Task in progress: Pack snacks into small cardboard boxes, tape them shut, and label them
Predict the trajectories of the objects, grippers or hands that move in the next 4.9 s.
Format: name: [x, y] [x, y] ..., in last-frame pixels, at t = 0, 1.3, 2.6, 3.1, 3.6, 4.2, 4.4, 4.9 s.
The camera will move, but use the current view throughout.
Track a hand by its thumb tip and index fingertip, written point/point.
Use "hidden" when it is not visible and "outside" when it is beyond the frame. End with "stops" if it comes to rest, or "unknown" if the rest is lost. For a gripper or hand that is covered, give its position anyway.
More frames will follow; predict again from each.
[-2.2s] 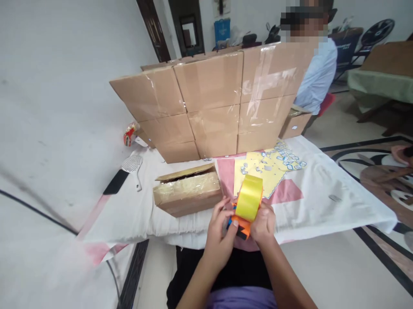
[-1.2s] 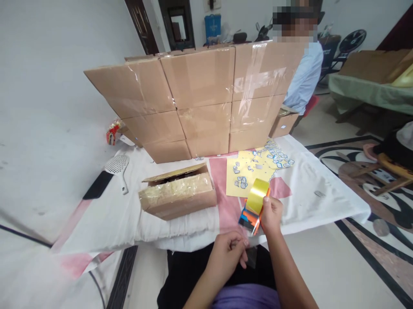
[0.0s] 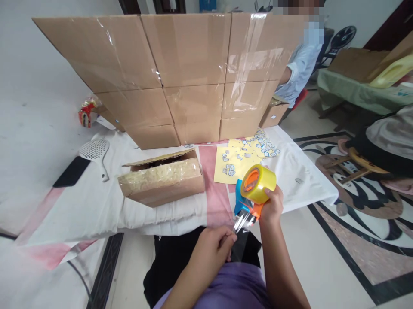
tape dispenser with yellow roll: [255, 192] [260, 190] [250, 226] [254, 248] [272, 212] [281, 173] [274, 171] [274, 171]
strip of clear tape: [241, 223] [240, 231] hidden hidden [209, 229] [181, 190] [180, 186] [175, 190]
left hand: [234, 237]/[234, 252] [226, 243]/[225, 257] [236, 250]/[238, 258] [249, 277]/[244, 285] [201, 222]/[210, 222] [175, 191]/[182, 191] [173, 191]/[180, 189] [173, 200]/[180, 202]
right hand: [263, 189]/[259, 181] [256, 195]/[259, 185] [285, 218]/[257, 226] [287, 245]/[264, 257] [296, 207]/[277, 214] [296, 169]/[305, 167] [267, 175]/[268, 177] [179, 182]/[183, 194]

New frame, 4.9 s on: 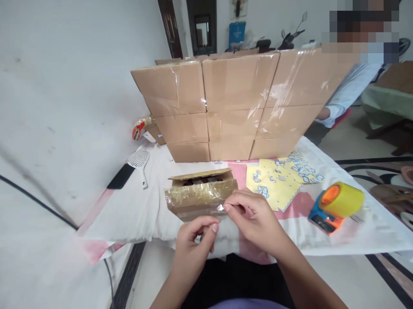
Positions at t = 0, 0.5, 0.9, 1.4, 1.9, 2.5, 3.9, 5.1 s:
strip of clear tape: [219, 212] [213, 219] [219, 226] [217, 214] [217, 212] hidden [200, 184] hidden
left hand: [216, 222]/[221, 225] [210, 217]/[209, 211] [193, 219]/[192, 208] [215, 219]/[219, 215] [211, 214]/[210, 217] [194, 195]/[195, 183] [196, 209]/[203, 200] [207, 202]/[207, 188]
right hand: [226, 205]/[230, 218] [221, 212]/[224, 223] [223, 210]/[228, 221] [220, 211]/[224, 222] [221, 204]/[227, 216] [244, 178]/[249, 191] [202, 176]/[203, 178] [263, 195]/[263, 193]

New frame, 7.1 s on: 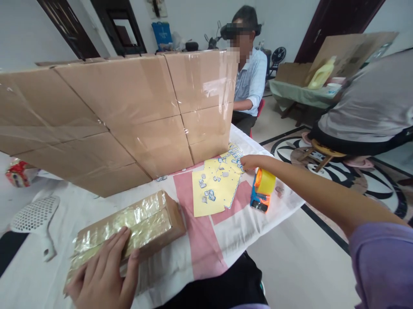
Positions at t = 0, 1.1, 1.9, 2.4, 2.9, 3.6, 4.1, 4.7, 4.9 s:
small blue-bordered label: hidden hidden hidden hidden hidden [198, 212] [192, 248] [184, 256] [183, 262]
left hand: [132, 248]/[126, 227] [133, 248]/[124, 227] [134, 245]/[125, 225] [134, 248]/[125, 228] [134, 251]/[125, 230] [139, 258]/[136, 245] [185, 246]/[188, 250] [176, 254]/[178, 259] [174, 257]/[177, 267]
right hand: [239, 171]/[243, 169] [241, 172]/[246, 171] [241, 174]/[245, 172] [237, 173]/[242, 172] [234, 171]/[240, 172] [198, 211]/[200, 211] [195, 247]/[194, 241] [190, 250]/[191, 261] [187, 256]/[191, 266]

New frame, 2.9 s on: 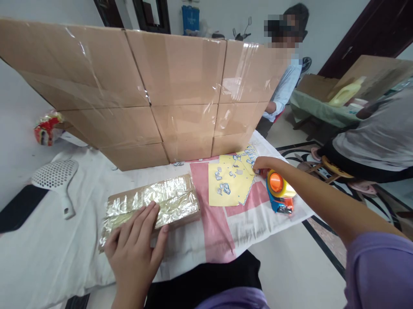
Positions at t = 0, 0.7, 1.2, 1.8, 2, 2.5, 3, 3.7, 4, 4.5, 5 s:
small blue-bordered label: hidden [230, 199] [226, 230] [218, 236] [216, 241] [218, 242] [220, 246] [224, 244] [224, 241] [219, 237] [219, 236]
left hand: [163, 224]/[158, 203] [171, 230]/[170, 218] [217, 227]/[218, 232] [209, 233]/[209, 238] [208, 235]/[209, 245] [209, 235]/[209, 243] [212, 237]/[211, 240] [215, 238]/[218, 242] [218, 241]/[220, 241] [216, 237]/[221, 243] [212, 233]/[215, 240]
right hand: [249, 171]/[255, 173] [231, 198]/[229, 199] [231, 230]/[231, 224] [226, 231]/[226, 241] [223, 236]/[225, 246] [223, 239]/[224, 249] [226, 245]/[225, 254] [225, 246]/[229, 251] [226, 240]/[226, 246] [220, 239]/[227, 245] [222, 238]/[229, 243]

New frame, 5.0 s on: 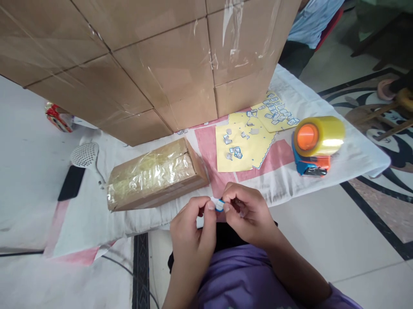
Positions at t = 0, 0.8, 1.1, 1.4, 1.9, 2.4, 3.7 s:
small blue-bordered label: [219, 205] [234, 201] [248, 200] [272, 201] [284, 195] [276, 197] [200, 166]
white label backing paper: [214, 202] [223, 195] [236, 193] [239, 159] [250, 144] stops
left hand: [209, 202]/[215, 209] [219, 197]/[223, 203] [230, 194]/[234, 200] [237, 163]/[237, 160] [248, 145]/[250, 146] [277, 191]/[269, 201] [131, 182]/[119, 176]
right hand: [223, 207]/[230, 213] [240, 203]/[248, 210] [255, 204]/[264, 211] [277, 203]/[285, 213] [288, 197]/[295, 207] [282, 198]/[284, 208] [197, 165]/[205, 168]

